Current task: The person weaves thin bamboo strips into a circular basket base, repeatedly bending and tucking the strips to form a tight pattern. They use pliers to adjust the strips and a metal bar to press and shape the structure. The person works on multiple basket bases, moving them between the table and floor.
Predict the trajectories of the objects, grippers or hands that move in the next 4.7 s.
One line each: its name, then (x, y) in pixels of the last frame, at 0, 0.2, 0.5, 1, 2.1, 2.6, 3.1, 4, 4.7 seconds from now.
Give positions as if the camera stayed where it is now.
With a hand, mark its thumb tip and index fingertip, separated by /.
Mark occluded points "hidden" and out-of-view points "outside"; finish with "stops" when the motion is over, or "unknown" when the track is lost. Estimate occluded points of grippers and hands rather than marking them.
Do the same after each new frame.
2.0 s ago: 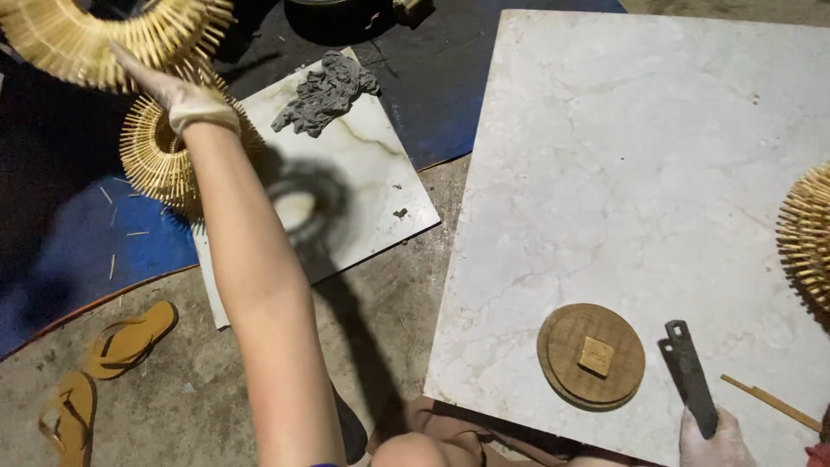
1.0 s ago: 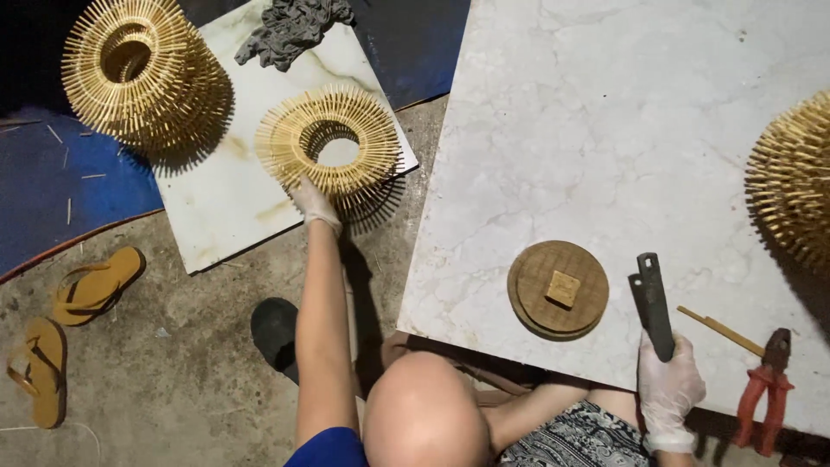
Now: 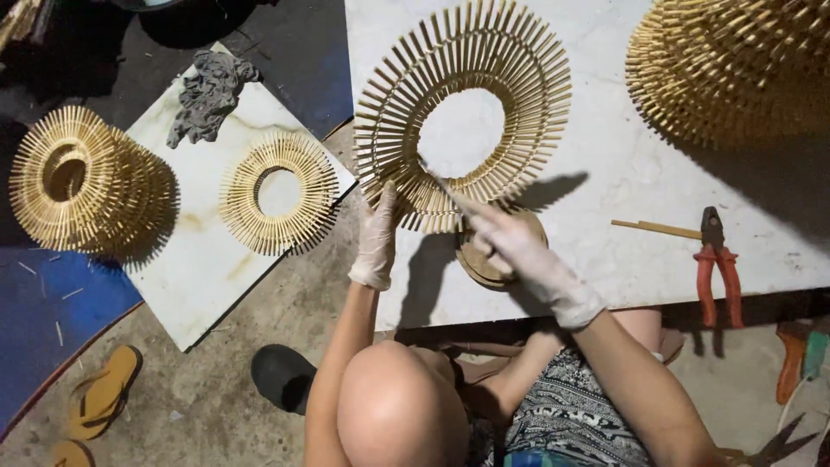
large bamboo spoke ring: (462, 123) (475, 126) (469, 123) (475, 122) (502, 148) (455, 147) (461, 146) (487, 144) (493, 148)
flat dark metal bar: (477, 217) (470, 217) (465, 219) (467, 219) (492, 213) (505, 217) (510, 211) (481, 236) (517, 203)
left hand: (391, 188)/(397, 178) (405, 181)/(405, 167) (399, 187)/(402, 176) (407, 185)/(405, 168) (412, 200)/(416, 190) (403, 214)/(406, 208) (407, 211)/(412, 204) (424, 204)/(432, 196) (411, 215)/(366, 147)
right hand: (473, 220)/(456, 198) (472, 226)/(461, 202) (469, 220)/(452, 201) (470, 222)/(453, 200) (485, 195)/(475, 167) (507, 231)/(504, 205) (512, 222)/(506, 194) (482, 236)/(462, 209) (521, 213)/(509, 178)

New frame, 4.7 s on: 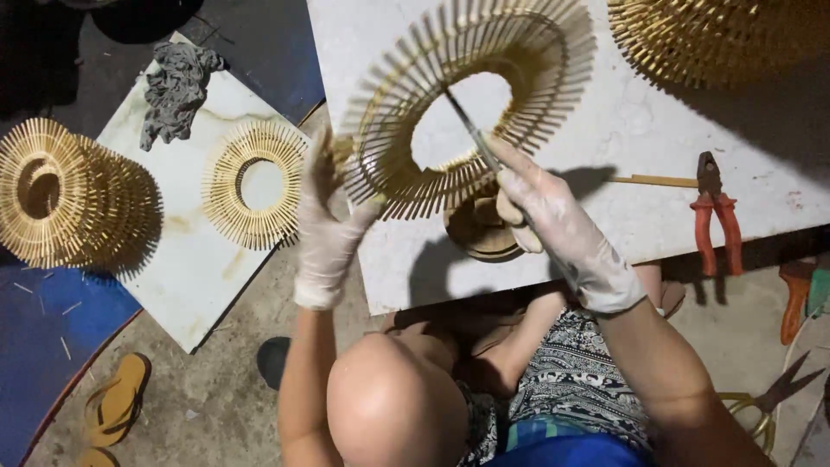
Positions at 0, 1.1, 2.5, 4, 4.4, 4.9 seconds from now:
large bamboo spoke ring: (464, 112) (419, 112) (427, 117) (427, 115) (427, 114) (437, 120)
flat dark metal bar: (498, 169) (480, 183) (499, 180) (461, 212) (496, 180) (488, 193)
left hand: (387, 197)/(328, 130) (361, 180)/(362, 169) (361, 181)/(366, 173) (365, 193)/(370, 181) (371, 193)/(375, 185) (377, 193)/(379, 177)
right hand: (503, 179)/(487, 142) (482, 198)/(468, 158) (508, 177)/(482, 152) (475, 214)/(465, 178) (479, 201)/(462, 165) (480, 209)/(465, 174)

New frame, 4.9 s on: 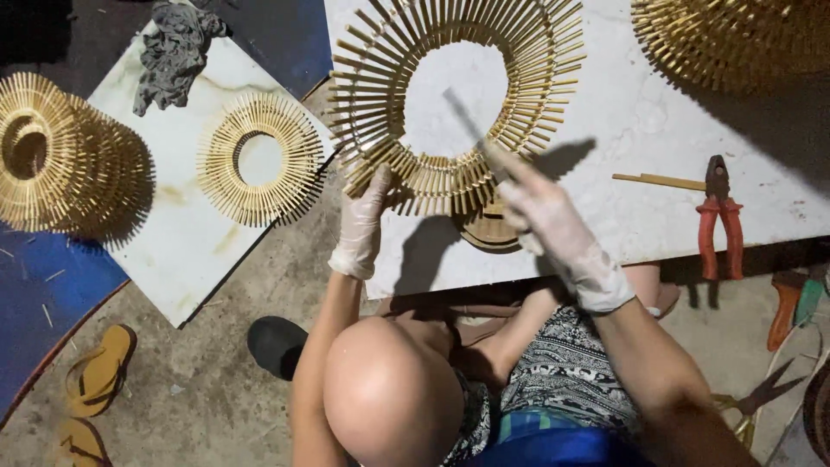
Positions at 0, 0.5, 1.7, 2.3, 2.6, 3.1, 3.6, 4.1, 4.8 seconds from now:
large bamboo spoke ring: (455, 93) (458, 99) (452, 86) (467, 98) (490, 93) (424, 90) (457, 109) (464, 107) (477, 99)
flat dark metal bar: (506, 175) (499, 196) (523, 148) (496, 183) (544, 171) (573, 139) (464, 205) (487, 208) (519, 206)
left hand: (386, 167)/(388, 151) (381, 168)/(384, 158) (376, 153)/(373, 139) (386, 169)/(391, 158) (379, 193)/(313, 116) (351, 162)/(355, 159) (374, 167)/(377, 159) (376, 162)/(383, 153) (423, 193)/(405, 153)
right hand: (497, 192)/(482, 153) (514, 196)/(497, 155) (526, 186)/(508, 142) (492, 194)/(472, 163) (537, 149)/(517, 108) (531, 183)/(527, 163) (465, 204)/(443, 179) (487, 221)/(468, 185) (514, 183)/(472, 150)

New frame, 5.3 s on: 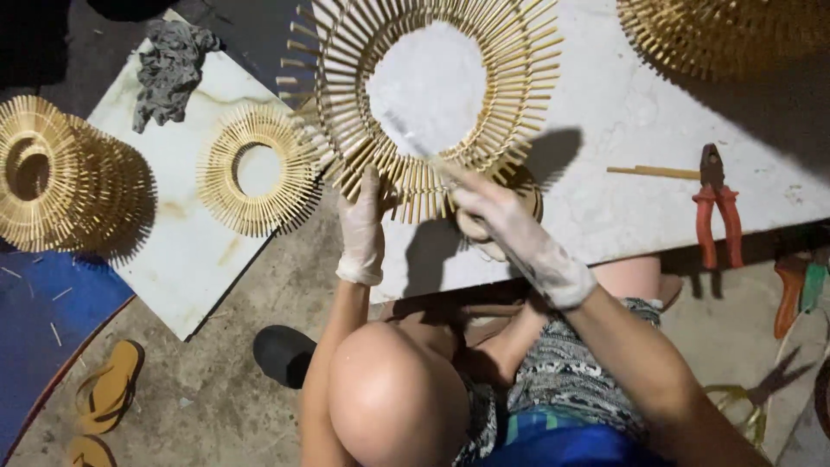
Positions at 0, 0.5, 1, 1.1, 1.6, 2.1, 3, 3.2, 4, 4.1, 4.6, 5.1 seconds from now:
large bamboo spoke ring: (428, 88) (443, 92) (444, 91) (450, 85) (451, 98) (429, 74) (446, 116) (459, 119) (458, 110) (454, 109) (471, 103) (348, 91)
flat dark metal bar: (464, 192) (459, 199) (506, 165) (496, 184) (519, 157) (462, 179) (509, 202) (497, 218) (480, 214) (501, 183) (466, 201) (537, 278)
left hand: (371, 171)/(371, 160) (381, 173)/(380, 158) (385, 175)/(388, 162) (388, 171)/(388, 160) (385, 183)/(387, 171) (383, 162)/(359, 121) (384, 195)/(385, 190) (392, 192)/(389, 180) (380, 179)/(382, 165) (379, 180)/(381, 165) (395, 175)/(402, 162) (295, 171)/(308, 167)
right hand: (456, 196)/(435, 168) (476, 161)/(454, 165) (490, 159)/(470, 132) (508, 144)/(497, 121) (512, 139)/(487, 109) (443, 184)/(442, 125) (499, 188)/(480, 150) (481, 212)/(454, 183) (479, 226)/(464, 190) (494, 215)/(477, 176) (476, 203)/(466, 172) (529, 289)/(512, 258)

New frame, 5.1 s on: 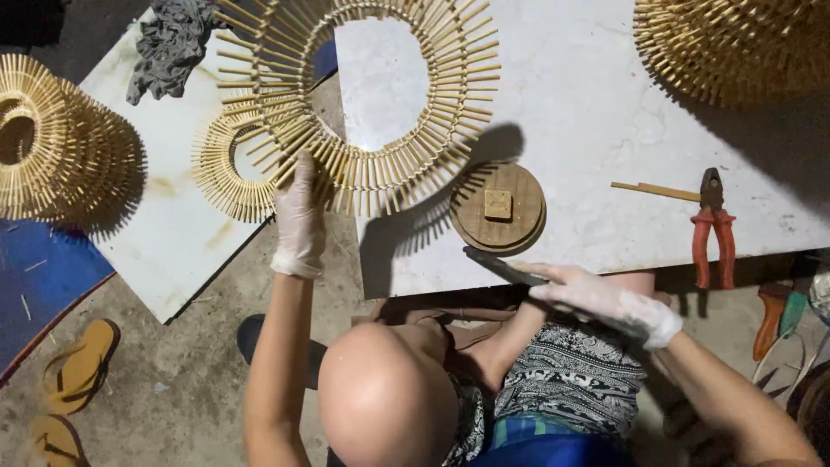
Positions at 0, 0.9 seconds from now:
large bamboo spoke ring: (363, 80) (431, 209)
flat dark metal bar: (538, 284) (710, 199)
left hand: (304, 158)/(315, 155) (396, 281)/(406, 256)
right hand: (530, 295)/(513, 263) (691, 202)/(728, 176)

